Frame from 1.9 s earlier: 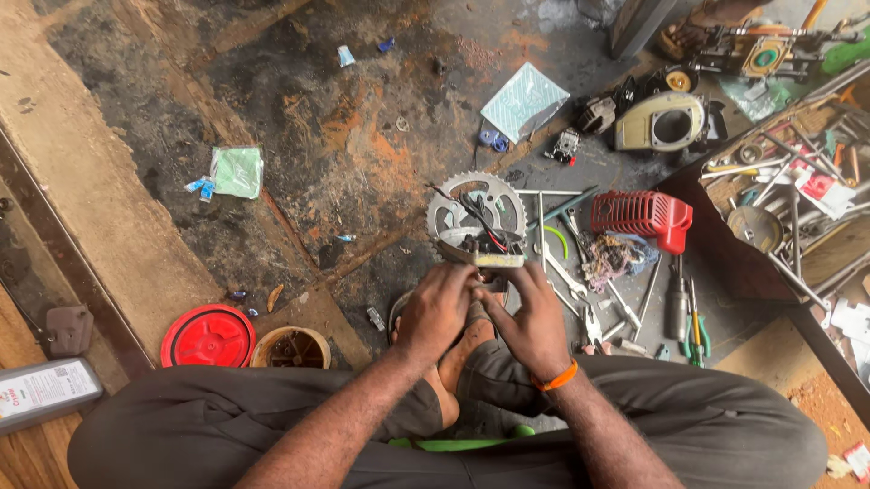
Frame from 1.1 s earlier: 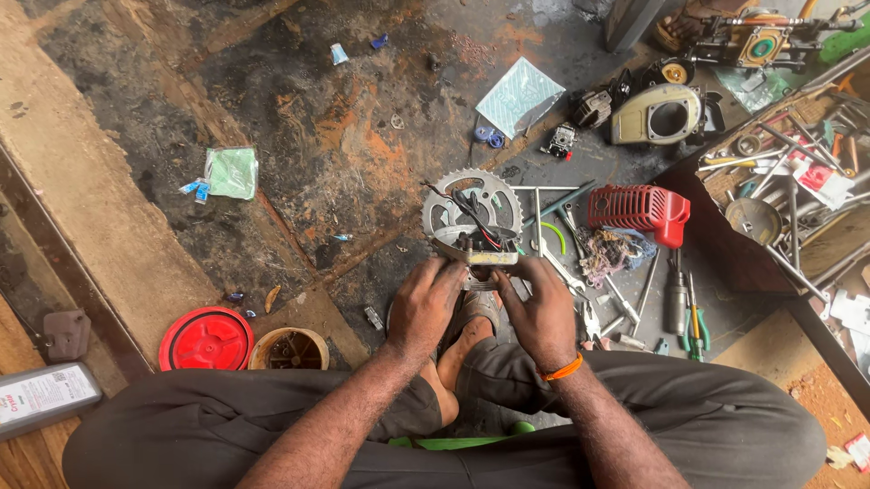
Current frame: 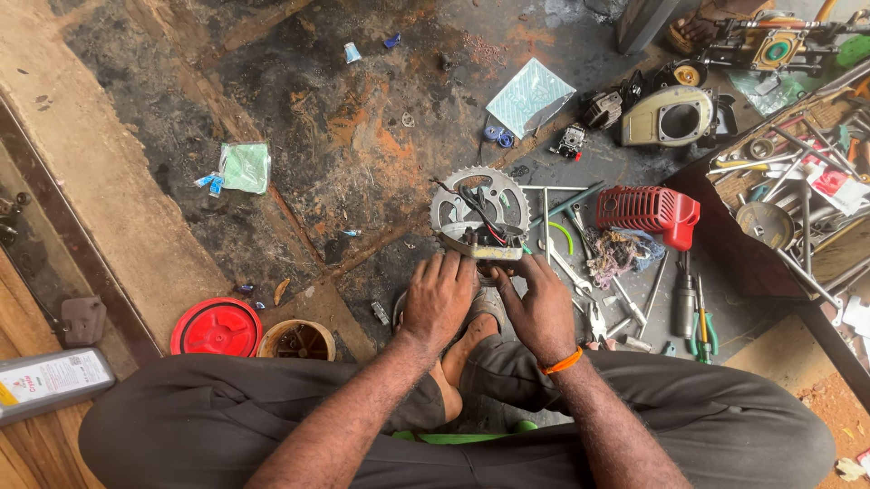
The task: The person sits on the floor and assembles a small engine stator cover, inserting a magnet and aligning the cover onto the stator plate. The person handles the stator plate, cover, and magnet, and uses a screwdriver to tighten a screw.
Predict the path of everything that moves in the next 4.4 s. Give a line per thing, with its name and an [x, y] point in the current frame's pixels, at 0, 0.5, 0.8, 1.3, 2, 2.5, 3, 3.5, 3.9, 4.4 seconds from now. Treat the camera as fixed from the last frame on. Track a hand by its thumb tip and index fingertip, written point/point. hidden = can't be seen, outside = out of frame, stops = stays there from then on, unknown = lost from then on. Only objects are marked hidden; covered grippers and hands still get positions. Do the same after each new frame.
left hand: [470, 272]/[463, 253] [481, 281]/[477, 271] [392, 245]/[391, 247] [458, 265]/[445, 250] [466, 266]/[463, 260] [468, 272]/[463, 266] [469, 264]/[465, 261] [447, 255]/[456, 253] [457, 254]/[457, 228] [457, 261]/[463, 243]

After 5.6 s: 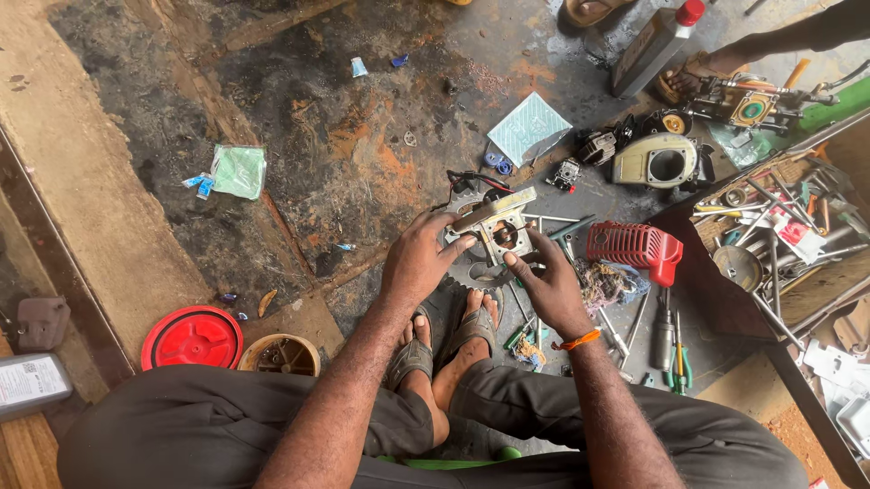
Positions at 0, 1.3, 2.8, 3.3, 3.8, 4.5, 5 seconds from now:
metal engine stator housing with wires: [498, 225] [499, 257] stops
small round metal piston-like part: hidden hidden [145, 461] [145, 461] [248, 352] [502, 379] [515, 389]
left hand: [471, 241]/[456, 222] [450, 282]/[432, 223] [351, 337]/[320, 315] [153, 460]/outside [242, 374]/[216, 348] [521, 403]/[505, 350] [528, 415]/[510, 368]
right hand: [507, 260]/[528, 230] [515, 341]/[539, 306] [406, 288]/[392, 255] [331, 181]/[332, 141] [506, 387]/[516, 350] [530, 379]/[507, 355] [539, 379]/[504, 366]

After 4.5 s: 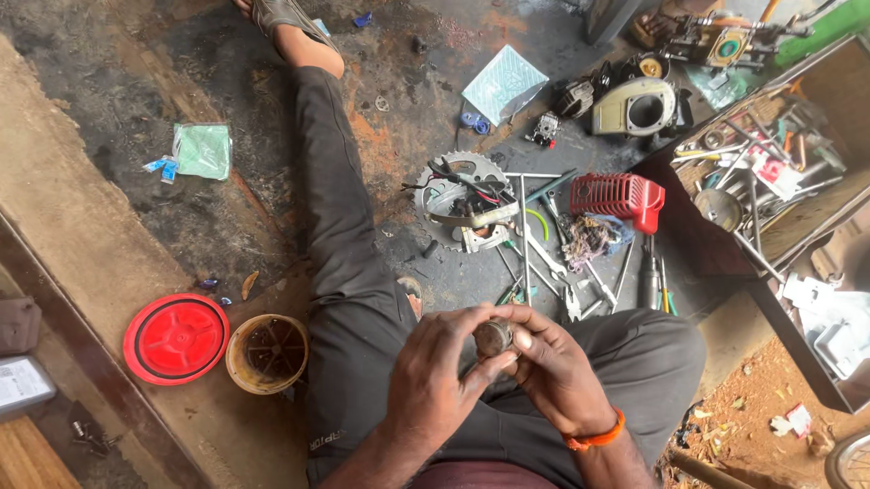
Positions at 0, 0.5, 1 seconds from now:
left hand: [511, 357]/[491, 305] [520, 368]/[498, 323] [504, 367]/[506, 314]
right hand: [520, 334]/[495, 314] [529, 334]/[494, 325] [535, 344]/[520, 321]

